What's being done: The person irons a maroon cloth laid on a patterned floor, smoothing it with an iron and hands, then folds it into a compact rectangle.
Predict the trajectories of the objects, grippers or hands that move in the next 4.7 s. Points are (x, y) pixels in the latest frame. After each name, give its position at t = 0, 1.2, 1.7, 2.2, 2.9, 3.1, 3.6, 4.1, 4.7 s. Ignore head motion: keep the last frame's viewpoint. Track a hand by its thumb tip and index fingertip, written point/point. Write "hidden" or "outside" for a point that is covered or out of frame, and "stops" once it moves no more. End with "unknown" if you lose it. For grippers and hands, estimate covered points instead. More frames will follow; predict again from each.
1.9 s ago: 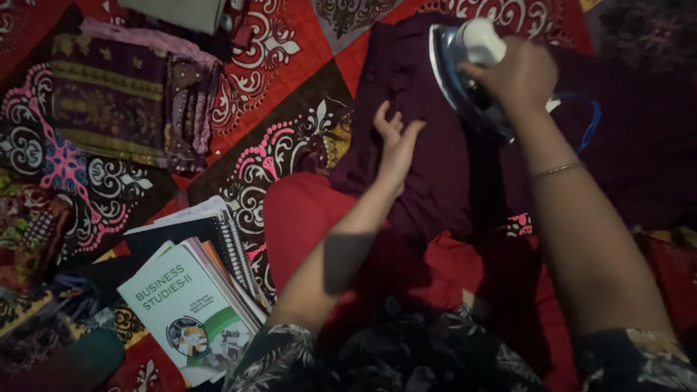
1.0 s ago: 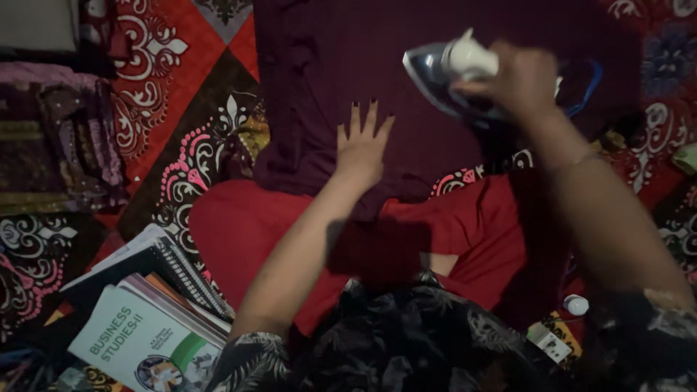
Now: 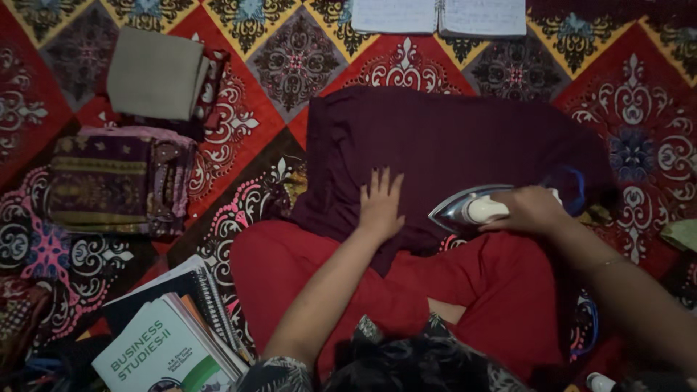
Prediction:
white and steel electric iron: (482, 209) (384, 140) (403, 152) (463, 189) (482, 158) (492, 155) (528, 156) (526, 153) (510, 142)
maroon trousers with gold border: (441, 158) (441, 158) (441, 158) (441, 158) (441, 158) (441, 158) (448, 150) (419, 162) (416, 158)
left hand: (403, 219)/(399, 173) (381, 152)/(360, 131) (368, 150)/(354, 143) (405, 207)/(399, 171) (401, 183)/(396, 157) (426, 202)/(421, 192) (430, 209)/(443, 188) (326, 208)/(323, 195) (392, 154)/(380, 125)
right hand: (483, 231)/(491, 204) (378, 131)/(396, 129) (393, 147)/(402, 137) (471, 194)/(482, 175) (481, 150)/(484, 148) (487, 149)/(492, 144) (523, 152)/(530, 144) (520, 141)/(526, 136) (508, 139)/(513, 133)

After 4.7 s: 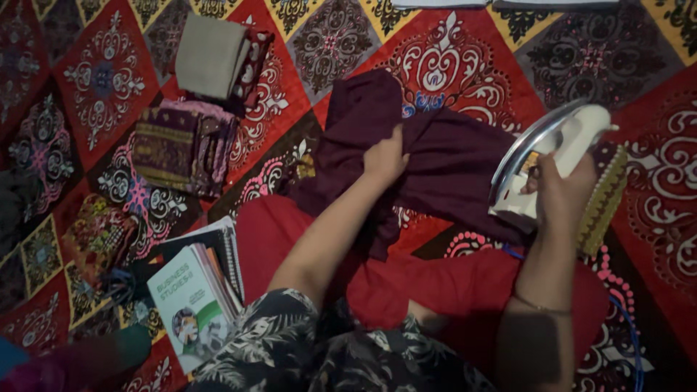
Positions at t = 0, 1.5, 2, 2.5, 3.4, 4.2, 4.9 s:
white and steel electric iron: (547, 161) (575, 199) (634, 214) (612, 199) (489, 144) (648, 242) outside
maroon trousers with gold border: (436, 163) (438, 182) (444, 180) (456, 180) (444, 154) stops
left hand: (407, 155)/(399, 122) (409, 240)/(415, 229) (454, 251)/(463, 241) (445, 231)/(441, 196) (417, 202)/(398, 172) (426, 197)/(406, 164) (423, 188)/(410, 156)
right hand: (543, 156)/(555, 150) (574, 181)/(596, 169) (613, 214)/(629, 204) (599, 198)/(618, 189) (490, 141)/(506, 125) (665, 280)/(693, 259) outside

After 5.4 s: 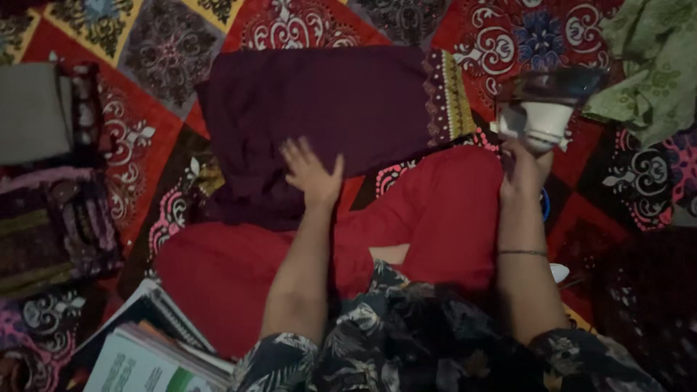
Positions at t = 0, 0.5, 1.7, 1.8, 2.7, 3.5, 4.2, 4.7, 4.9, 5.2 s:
white and steel electric iron: (544, 107) (504, 135) stops
maroon trousers with gold border: (327, 114) (332, 122) (273, 106) (275, 118) (228, 152) (306, 226) (281, 298) (276, 290) (298, 258) (295, 253)
left hand: (339, 157)/(300, 139) (340, 159)/(343, 141) (186, 195)/(154, 159) (209, 198)/(178, 173) (260, 187)/(254, 170) (252, 324)/(223, 322) (238, 341)/(235, 335) (187, 308)/(141, 316) (174, 300)/(177, 290) (188, 309)/(194, 294)
right hand: (508, 143)/(530, 127) (364, 169)/(373, 185) (485, 61)/(486, 44) (477, 79)/(502, 68) (335, 144)/(324, 110) (486, 130)/(476, 98) (237, 303)/(215, 268) (223, 269)/(213, 263) (239, 196)/(253, 195) (214, 190)/(231, 198)

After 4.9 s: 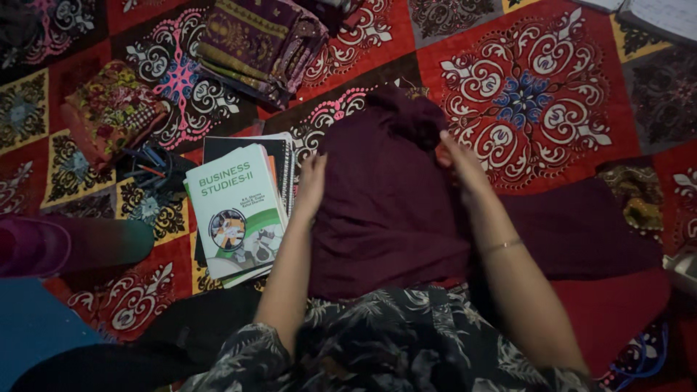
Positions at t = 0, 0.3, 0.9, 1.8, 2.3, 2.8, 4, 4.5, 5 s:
maroon trousers with gold border: (425, 218) (420, 212) (461, 169) (453, 170) (480, 178) (495, 143) (505, 185) (507, 196) (523, 199)
left hand: (324, 157)/(320, 153) (318, 172)/(323, 167) (373, 75)/(360, 26) (405, 94)/(398, 88) (390, 72)/(385, 58) (372, 35)/(357, 17) (492, 205)/(504, 196) (499, 211)/(527, 186) (506, 230)/(527, 223)
right hand: (444, 134)/(440, 144) (423, 114)/(421, 131) outside (598, 120)/(630, 112) (587, 180)/(608, 158) (622, 170)/(672, 149) outside/(684, 165) unknown

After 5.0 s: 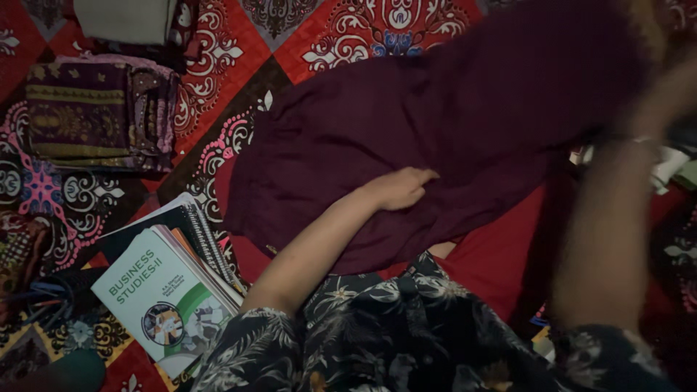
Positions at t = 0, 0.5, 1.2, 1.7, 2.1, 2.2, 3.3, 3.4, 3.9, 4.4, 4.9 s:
white and steel electric iron: (664, 163) (664, 163) (664, 163) (664, 163) (664, 163) (664, 163) (382, 112) (372, 84) (373, 60) (384, 146) (378, 168)
maroon trousers with gold border: (425, 147) (417, 147) (395, 114) (409, 123) (421, 121) (425, 132) (400, 100) (397, 126) (415, 122) stops
left hand: (422, 186)/(439, 169) (291, 122)/(274, 110) (219, 48)/(194, 9) (363, 175)/(362, 160) (378, 175)/(374, 158) (374, 173)/(377, 164) (370, 178)/(372, 177) (370, 178)/(371, 177) (361, 150)/(362, 131) (392, 164)/(410, 133) (451, 218)/(482, 200)
right hand: (625, 35)/(669, 7) (436, 85)/(440, 58) (435, 63)/(438, 39) (497, 134)/(494, 126) (531, 149)/(532, 141) (591, 184)/(614, 182) (382, 122)/(400, 91) (373, 96)/(401, 72) (368, 53)/(395, 37) (388, 134)/(394, 119) (365, 168)/(381, 146)

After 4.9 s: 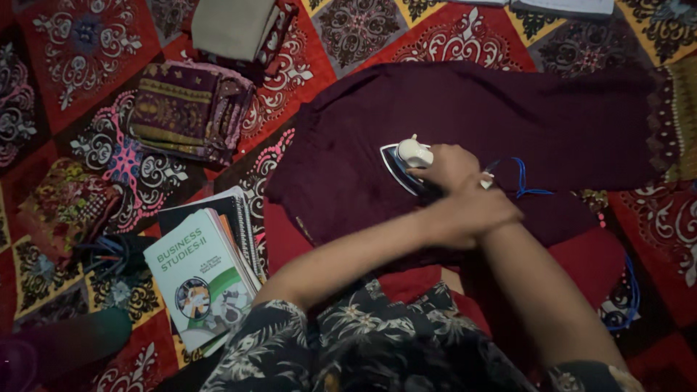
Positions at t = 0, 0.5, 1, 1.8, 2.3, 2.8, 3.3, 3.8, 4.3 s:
white and steel electric iron: (425, 169) (453, 166) (470, 94) (477, 162) (489, 142) (485, 152) (476, 150) (490, 158) (493, 159)
left hand: (483, 230)/(517, 215) (436, 146)/(441, 121) (438, 143)/(421, 113) (429, 182)/(446, 147) (391, 181)/(382, 171) (442, 100)/(431, 65) (416, 65)/(409, 48) (414, 175)/(421, 167) (413, 178)/(418, 170)
right hand: (409, 174)/(428, 159) (432, 150)/(456, 143) (452, 72)/(488, 74) (485, 145)/(486, 148) (502, 128)/(502, 131) (495, 133)/(495, 134) (482, 131)/(483, 134) (497, 147)/(498, 146) (501, 152)/(504, 150)

